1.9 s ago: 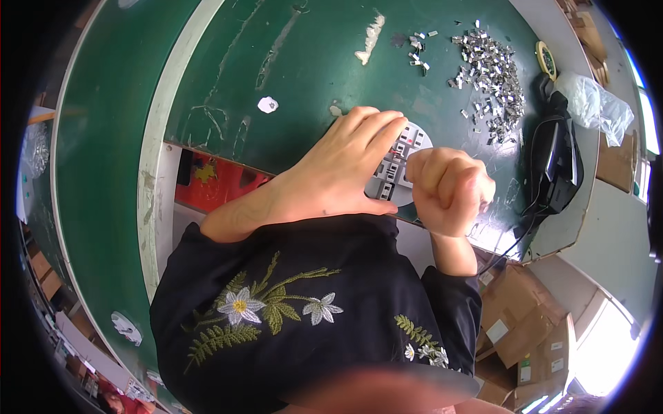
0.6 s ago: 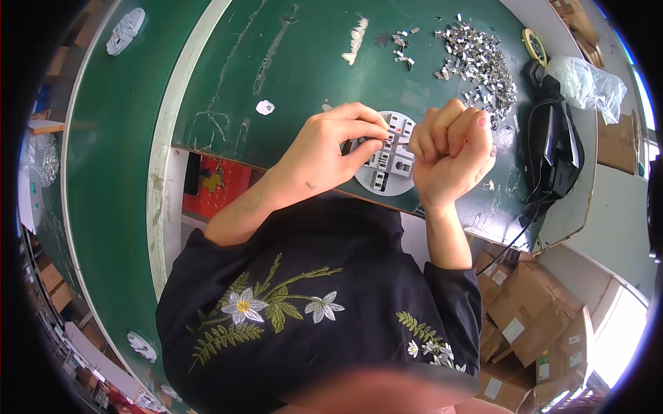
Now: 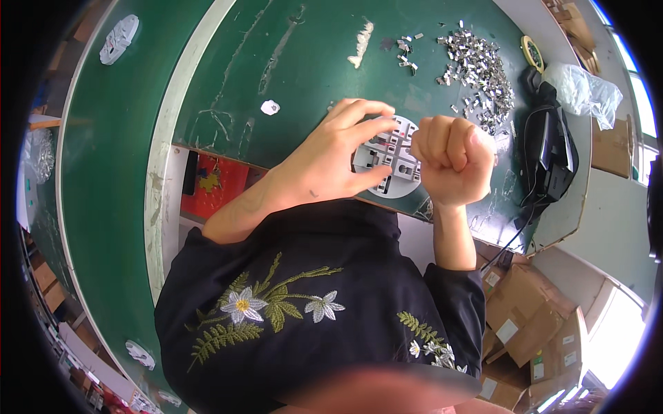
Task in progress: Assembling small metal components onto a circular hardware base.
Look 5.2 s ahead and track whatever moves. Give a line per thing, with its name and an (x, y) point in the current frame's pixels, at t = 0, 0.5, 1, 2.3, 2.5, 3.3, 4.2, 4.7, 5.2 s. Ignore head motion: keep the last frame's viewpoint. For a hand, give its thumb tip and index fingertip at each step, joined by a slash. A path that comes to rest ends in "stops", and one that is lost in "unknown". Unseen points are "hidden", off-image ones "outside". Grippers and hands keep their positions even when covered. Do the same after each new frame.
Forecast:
round gray plastic base: (387, 156) (374, 156) (166, 4) stops
round gray plastic base: (119, 38) (119, 38) (119, 38) (401, 172) (401, 170) (398, 170) (395, 169) (393, 168) (389, 170)
small purple-handled screwdriver: hidden hidden (445, 168) (471, 167) (468, 170) (451, 160) (444, 167) (434, 167) (414, 185)
small metal clip: hidden hidden hidden (423, 162) (418, 164) (417, 152) (405, 166) (399, 163) (390, 161)
left hand: (384, 168)/(396, 128) (375, 189)/(388, 105) (169, 17)/(121, 10) (372, 205)/(416, 137) (380, 191)/(400, 148) (384, 167)/(390, 161) (381, 171)/(388, 162) (379, 169)/(387, 160) (374, 164)/(382, 155)
right hand: (468, 122)/(457, 160) (465, 135)/(447, 168) (503, 152)/(486, 184) (428, 170)/(426, 158) (425, 173)/(422, 164) (423, 153)/(422, 148) (413, 170)/(413, 162) (408, 168)/(409, 160) (404, 171)/(401, 161)

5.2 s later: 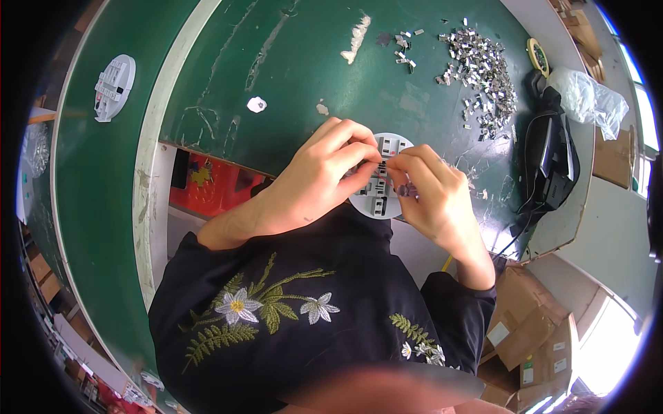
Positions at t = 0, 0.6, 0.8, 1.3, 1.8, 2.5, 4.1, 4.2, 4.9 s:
round gray plastic base: (381, 175) (383, 177) (386, 176) (385, 177) (385, 154) (387, 158) (383, 153) stops
small purple-handled screwdriver: (408, 190) (417, 171) (471, 168) (450, 172) (435, 77) (470, 161) (420, 181) (419, 181) (409, 162)
small metal clip: hidden hidden hidden hidden (412, 62) (411, 131) (387, 149) (386, 149) (380, 144)
left hand: (368, 166)/(376, 157) (370, 191)/(380, 150) (375, 217)/(390, 137) (374, 218)/(391, 136) (376, 197)/(389, 115) (396, 136)/(407, 122) (368, 154)/(371, 143) (368, 154)/(370, 142) (364, 151)/(366, 138)
right hand: (399, 174)/(396, 164) (403, 166)/(405, 170) (459, 133)/(455, 181) (445, 136)/(440, 190) (419, 65)/(426, 67) (410, 142)/(412, 135) (404, 160)/(400, 150) (403, 161)/(399, 149) (404, 159)/(392, 146)

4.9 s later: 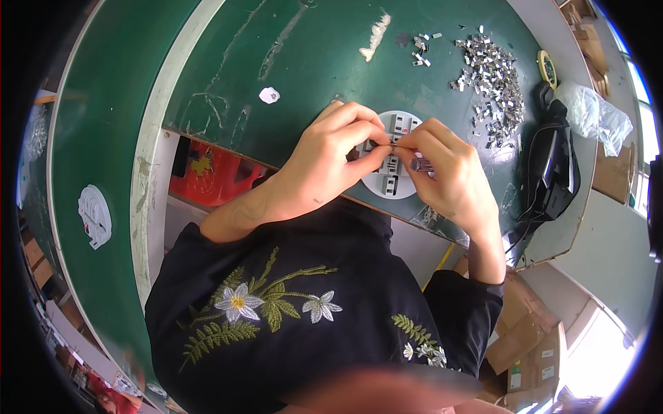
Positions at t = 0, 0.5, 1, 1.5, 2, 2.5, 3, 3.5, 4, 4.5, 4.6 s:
round gray plastic base: (394, 154) (395, 155) (395, 157) (394, 154) (100, 72) (111, 86) stops
round gray plastic base: hidden hidden hidden (125, 2) (125, 2) (140, 0) (374, 89) (387, 126) (394, 131) (397, 126) (397, 126)
small purple-handled screwdriver: (422, 166) (442, 159) (455, 169) (478, 163) (509, 134) (479, 108) (466, 104) (455, 104) (454, 106) (482, 118) (478, 129)
small metal clip: hidden hidden hidden hidden hidden hidden hidden (442, 88) (444, 88) (453, 94) (447, 106)
left hand: (377, 151)/(381, 139) (380, 161)/(383, 135) (387, 198)/(407, 121) (380, 191)/(404, 116) (153, 53)/(102, 63) outside/(116, 13) (356, 132)/(369, 29) (366, 168)/(396, 95) (383, 164)/(407, 107) (383, 133)/(390, 123) (383, 136)/(391, 126)
right hand: (416, 162)/(406, 149) (422, 147)/(426, 153) (492, 164)/(453, 192) (536, 192)/(496, 188) (501, 101)/(496, 90) (454, 101)/(455, 89) (447, 99)/(450, 88) (444, 94)/(447, 84) (446, 96)/(449, 83) (456, 101)/(459, 96) (453, 111)/(456, 109)

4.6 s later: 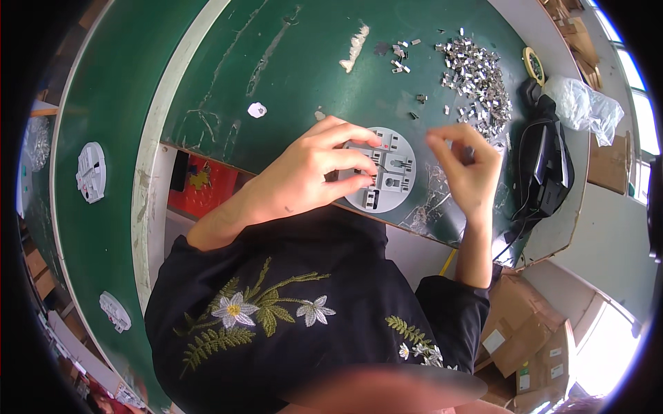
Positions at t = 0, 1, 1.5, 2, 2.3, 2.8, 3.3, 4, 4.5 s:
round gray plastic base: (377, 170) (383, 162) (382, 158) (384, 154) (385, 153) (392, 152) (394, 152) (398, 146) (401, 145)
small purple-handled screwdriver: (462, 153) (443, 171) (418, 176) (406, 177) (411, 165) (467, 140) (447, 142) (458, 164) (464, 176)
small metal clip: (428, 134) (402, 154) (389, 144) (386, 141) (388, 141) hidden hidden hidden hidden
small metal clip: (412, 115) (412, 115) (412, 115) (412, 115) (412, 115) (412, 115) (412, 115) (436, 95) (419, 144)
left hand: (365, 179)/(371, 170) (384, 163)/(391, 153) (372, 150)/(380, 140) (371, 146)/(379, 136) (373, 144)/(380, 136) (382, 184)/(395, 113) (381, 193)/(396, 111) (386, 184)/(404, 111) (395, 145)/(397, 137)
right hand: (434, 139)/(438, 134) (406, 159)/(410, 152) (396, 150)/(398, 145) (396, 157)/(394, 144) (400, 154)/(397, 143) (475, 109)/(461, 156) (447, 89)/(442, 149) (440, 104)/(440, 94) (425, 156)/(426, 146)

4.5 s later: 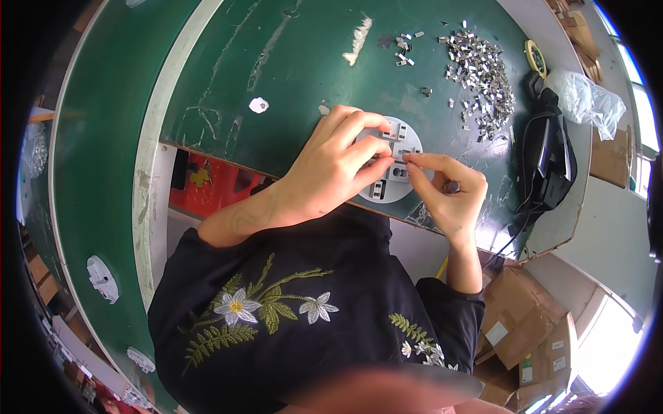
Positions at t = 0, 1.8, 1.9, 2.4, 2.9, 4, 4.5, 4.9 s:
round gray plastic base: (386, 160) hidden hidden (385, 157) (386, 157) (156, 1) (140, 8) (140, 8)
round gray plastic base: hidden (118, 34) (118, 34) (118, 34) (118, 34) (118, 34) (92, 78) (344, 92)
small purple-handled screwdriver: (451, 186) (421, 170) (422, 170) (423, 167) (453, 157) hidden (458, 99) (475, 127)
small metal clip: (404, 158) (383, 150) (384, 150) (383, 148) hidden hidden hidden hidden
small metal clip: (426, 91) (426, 91) (426, 91) (426, 91) (426, 91) (426, 91) (428, 90) (443, 109)
right hand: (411, 169)/(411, 159) (404, 163)/(395, 151) (405, 163)/(396, 150) (403, 162)/(398, 149) (416, 142)/(430, 160) (556, 220)/(511, 228) (436, 89)/(440, 87) (448, 115)/(450, 110)

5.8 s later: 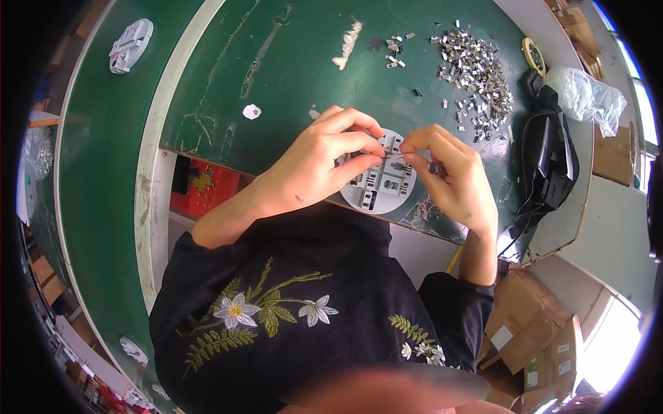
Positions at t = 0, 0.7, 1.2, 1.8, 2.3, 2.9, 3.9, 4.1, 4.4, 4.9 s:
round gray plastic base: (378, 172) (372, 178) (371, 179) (369, 179) (374, 177) (377, 177) (378, 159) stops
small purple-handled screwdriver: (437, 169) (438, 166) (430, 166) (395, 191) (471, 167) (439, 169) (445, 179) (446, 182) (440, 187) (427, 175)
small metal clip: (400, 155) (394, 155) (387, 160) (374, 164) hidden hidden hidden hidden hidden hidden
small metal clip: (417, 92) (417, 92) (417, 92) (417, 92) (417, 92) (417, 92) (406, 145) (404, 151) (396, 153) (384, 152)
left hand: (371, 165)/(377, 155) (369, 162)/(373, 153) (370, 169)/(376, 158) (361, 168)/(366, 158) (362, 215)/(379, 138) (370, 218)/(384, 132) (379, 159)/(385, 151) (380, 158)/(384, 149) (380, 158)/(383, 151) (366, 156)/(371, 146)
right hand: (412, 157)/(413, 149) (403, 160)/(405, 152) (401, 165)/(401, 158) (385, 176)/(388, 172) (430, 133)/(443, 178) (448, 132)/(435, 183) (411, 157)/(409, 144) (410, 159)/(411, 149) (406, 161)/(408, 152) (396, 157)/(393, 148)

